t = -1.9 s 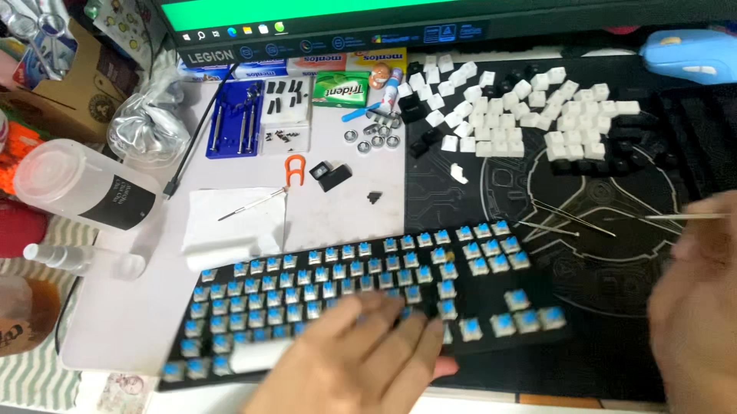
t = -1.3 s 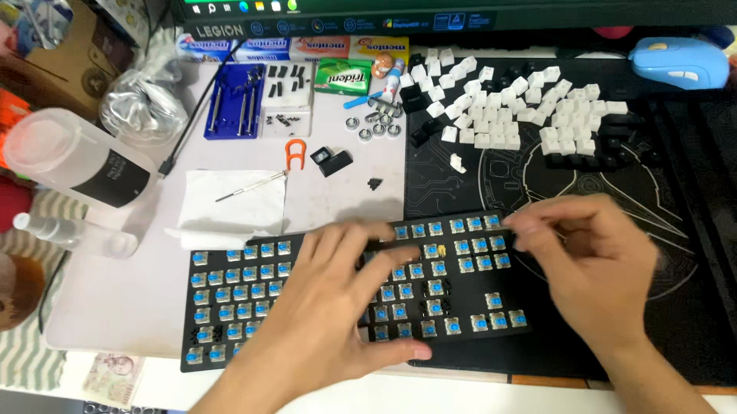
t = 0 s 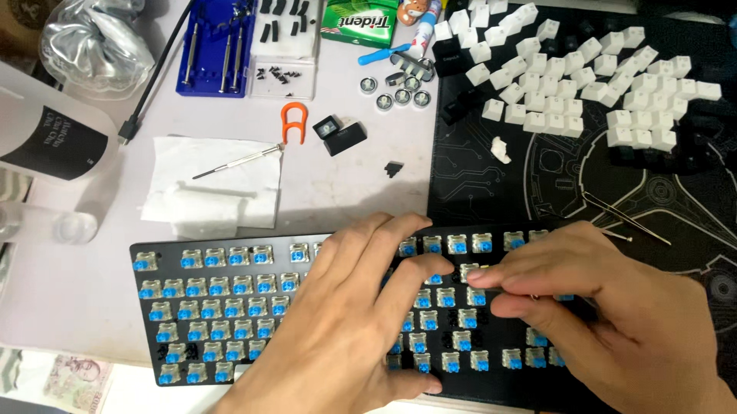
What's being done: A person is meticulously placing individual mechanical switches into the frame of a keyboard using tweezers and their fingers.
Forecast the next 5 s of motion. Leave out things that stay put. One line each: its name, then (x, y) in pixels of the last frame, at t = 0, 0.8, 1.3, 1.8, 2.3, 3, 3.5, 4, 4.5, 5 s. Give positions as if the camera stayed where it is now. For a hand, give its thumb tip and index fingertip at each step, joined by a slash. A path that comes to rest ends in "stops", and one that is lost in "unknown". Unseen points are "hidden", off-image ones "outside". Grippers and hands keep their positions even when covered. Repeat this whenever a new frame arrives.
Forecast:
thin metal precision screwdriver: (507, 287) (503, 233) (511, 241) (506, 264) (496, 266) (511, 260) (532, 249) (497, 272) (497, 263) hidden
left hand: (438, 395)/(440, 266) (426, 394)/(431, 251) (464, 348)/(440, 252) (449, 269)/(453, 269) (450, 268)/(453, 268) (451, 270)/(453, 270) (452, 273)/(452, 274) (454, 274)/(451, 276) (451, 264)/(449, 268) (446, 265)/(448, 266)
right hand: (502, 300)/(498, 278) (499, 230)/(507, 222) (515, 233)/(524, 224) (500, 270)/(504, 253) (493, 277)/(498, 256) (512, 257)/(521, 244) (537, 234)/(524, 218) (485, 284)/(483, 277) (480, 271)/(483, 270) (503, 280)/(491, 277)

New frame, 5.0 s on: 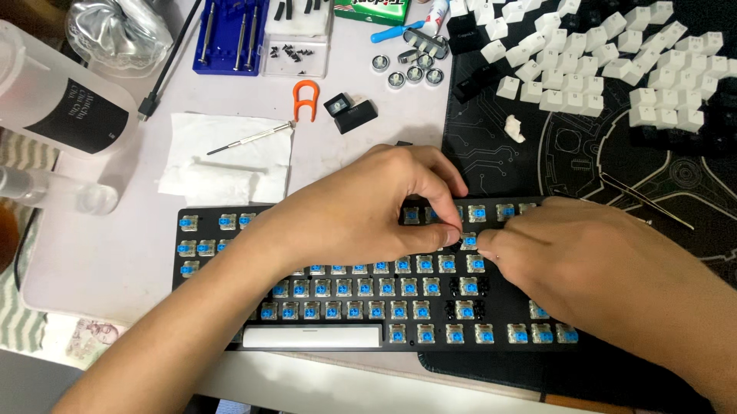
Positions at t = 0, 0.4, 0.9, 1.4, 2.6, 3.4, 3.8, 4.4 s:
left hand: (455, 241)/(458, 243) (445, 238)/(458, 233) (438, 244)/(461, 238) (436, 246)/(461, 215) (433, 240)/(467, 230) (447, 249)/(450, 256) (442, 255)/(453, 254) (447, 266)/(455, 253)
right hand: (514, 261)/(502, 259) (526, 252)/(524, 267) (537, 255)/(511, 250) (523, 258)/(518, 258) (527, 252)/(515, 258) (522, 257)/(512, 264) (517, 256)/(516, 261) (515, 253)/(516, 262)

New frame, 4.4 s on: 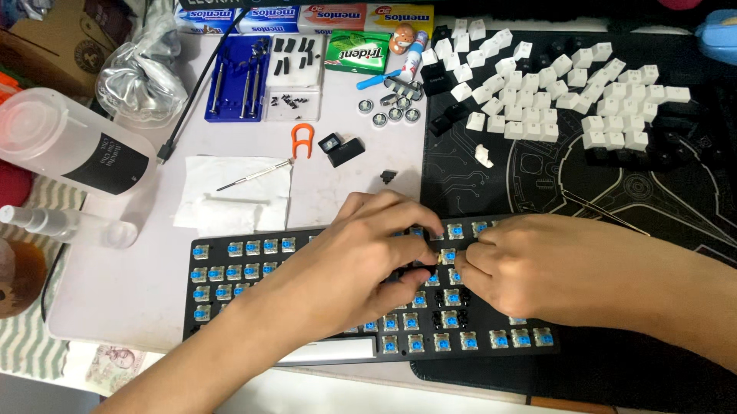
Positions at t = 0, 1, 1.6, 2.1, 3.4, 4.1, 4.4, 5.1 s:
thin metal precision screwdriver: hidden hidden hidden hidden (489, 257) (489, 257) (494, 253) (506, 191)
small black plastic stabilizer housing: (433, 259) hidden hidden (441, 261) (460, 274) (452, 279) (449, 264) (422, 191)
left hand: (426, 278)/(432, 266) (424, 284)/(424, 306) (426, 303)/(452, 285) (436, 274)/(442, 261) (448, 298)/(468, 244) (441, 295)/(467, 240) (437, 285)/(455, 224) (414, 224)/(388, 127)
right hand: (492, 266)/(493, 275) (495, 272)/(501, 285) (491, 272)/(494, 284) (499, 270)/(500, 281) (465, 279)/(495, 304) (464, 278)/(533, 295) (470, 267)/(459, 278) (455, 194)/(433, 167)

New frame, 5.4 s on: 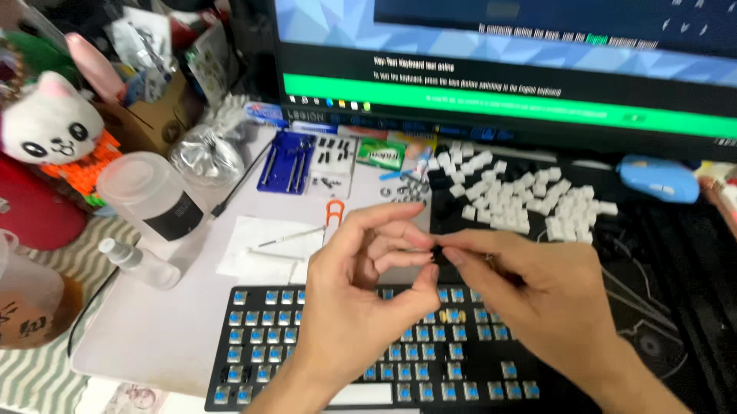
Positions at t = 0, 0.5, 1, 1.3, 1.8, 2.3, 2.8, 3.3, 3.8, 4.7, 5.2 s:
thin metal precision screwdriver: (498, 260) (489, 262) (489, 269) (490, 267) (499, 270) (486, 272) (489, 267) hidden hidden (501, 302) (496, 301)
small black plastic stabilizer housing: (439, 253) (449, 262) (441, 264) (442, 264) (439, 259) (440, 265) (443, 263) (448, 253) (430, 262) (422, 289) (424, 293)
left hand: (436, 273)/(420, 210) (436, 271)/(433, 220) (436, 268)/(434, 225) (437, 265)/(429, 224) (432, 270)/(410, 210) (446, 281)/(439, 237) (443, 270)/(449, 249) (444, 270)/(443, 240) (429, 272)/(437, 249) (415, 298)/(430, 286) (415, 300)/(433, 290)
right hand: (457, 260)/(446, 242) (471, 268)/(468, 251) (469, 278)/(464, 260) (470, 276)/(466, 255) (469, 275)/(465, 249) (460, 281)/(462, 266) (468, 280)/(467, 257) (472, 274)/(466, 245) (490, 274)/(485, 246) (491, 305)/(492, 296) (491, 302)/(490, 292)

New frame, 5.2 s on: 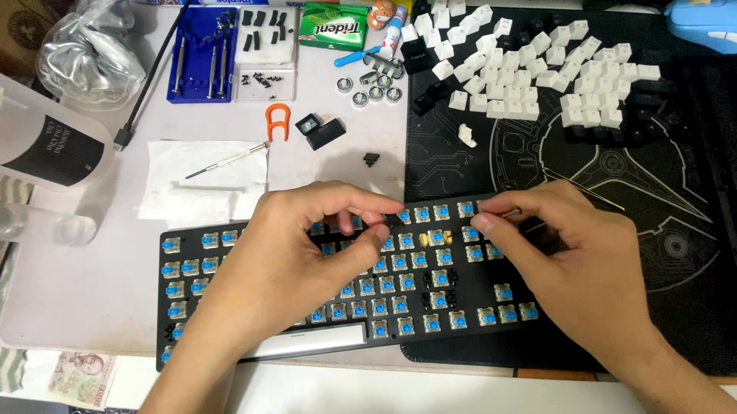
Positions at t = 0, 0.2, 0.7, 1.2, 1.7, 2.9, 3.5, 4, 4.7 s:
thin metal precision screwdriver: (489, 220) (492, 220) (494, 221) (493, 225) (569, 187) (454, 233) hidden hidden hidden
small black plastic stabilizer housing: (391, 222) (392, 221) (396, 220) (406, 224) (421, 252) (377, 231) (377, 235) (367, 231) (347, 173)
left hand: (379, 234)/(403, 217) (381, 233)/(403, 216) (383, 232)/(404, 215) (395, 240)/(418, 217) (410, 263)/(436, 239) (364, 244)/(389, 227) (360, 245)/(387, 229) (349, 245)/(378, 226) (332, 187)/(353, 164)
right hand: (483, 222)/(482, 208) (486, 220)/(485, 212) (487, 221)/(487, 212) (483, 220)/(484, 214) (556, 185)/(568, 182) (450, 240)/(473, 255) (451, 234)/(487, 232) (446, 236)/(474, 235) (453, 226)/(474, 245)

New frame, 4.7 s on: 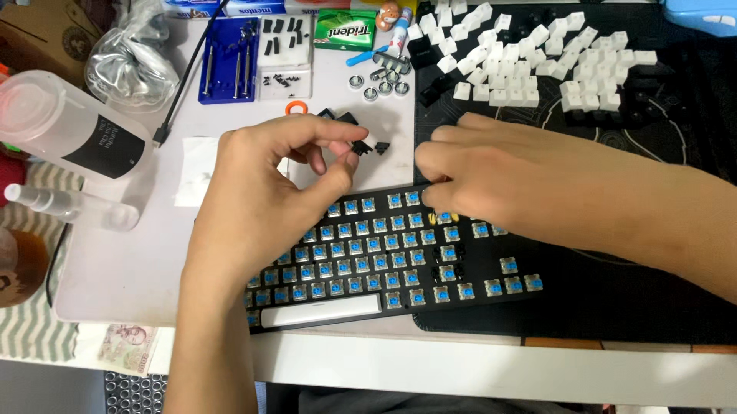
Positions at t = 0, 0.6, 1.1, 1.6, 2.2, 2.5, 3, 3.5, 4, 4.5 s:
small black plastic stabilizer housing: (360, 147) (367, 150) (393, 162) (435, 195) (404, 191) (405, 195) (429, 196) (447, 199) (451, 205) (453, 206)
left hand: (347, 160)/(366, 140) (356, 162)/(375, 141) (383, 175)/(399, 154) (423, 205)/(444, 190) (398, 200)/(417, 185) (397, 201)/(418, 189) (419, 206)/(439, 188) (433, 205)/(458, 193) (439, 212)/(461, 200) (440, 211)/(464, 199)
right hand: (458, 199)/(478, 216) (444, 208)/(474, 224) (444, 212)/(482, 222) (461, 245)/(439, 224) (492, 195)/(466, 198) (501, 188)/(494, 213) (475, 222)/(487, 219) (493, 246)/(463, 224) (510, 230)/(485, 219) (465, 229)/(463, 230)

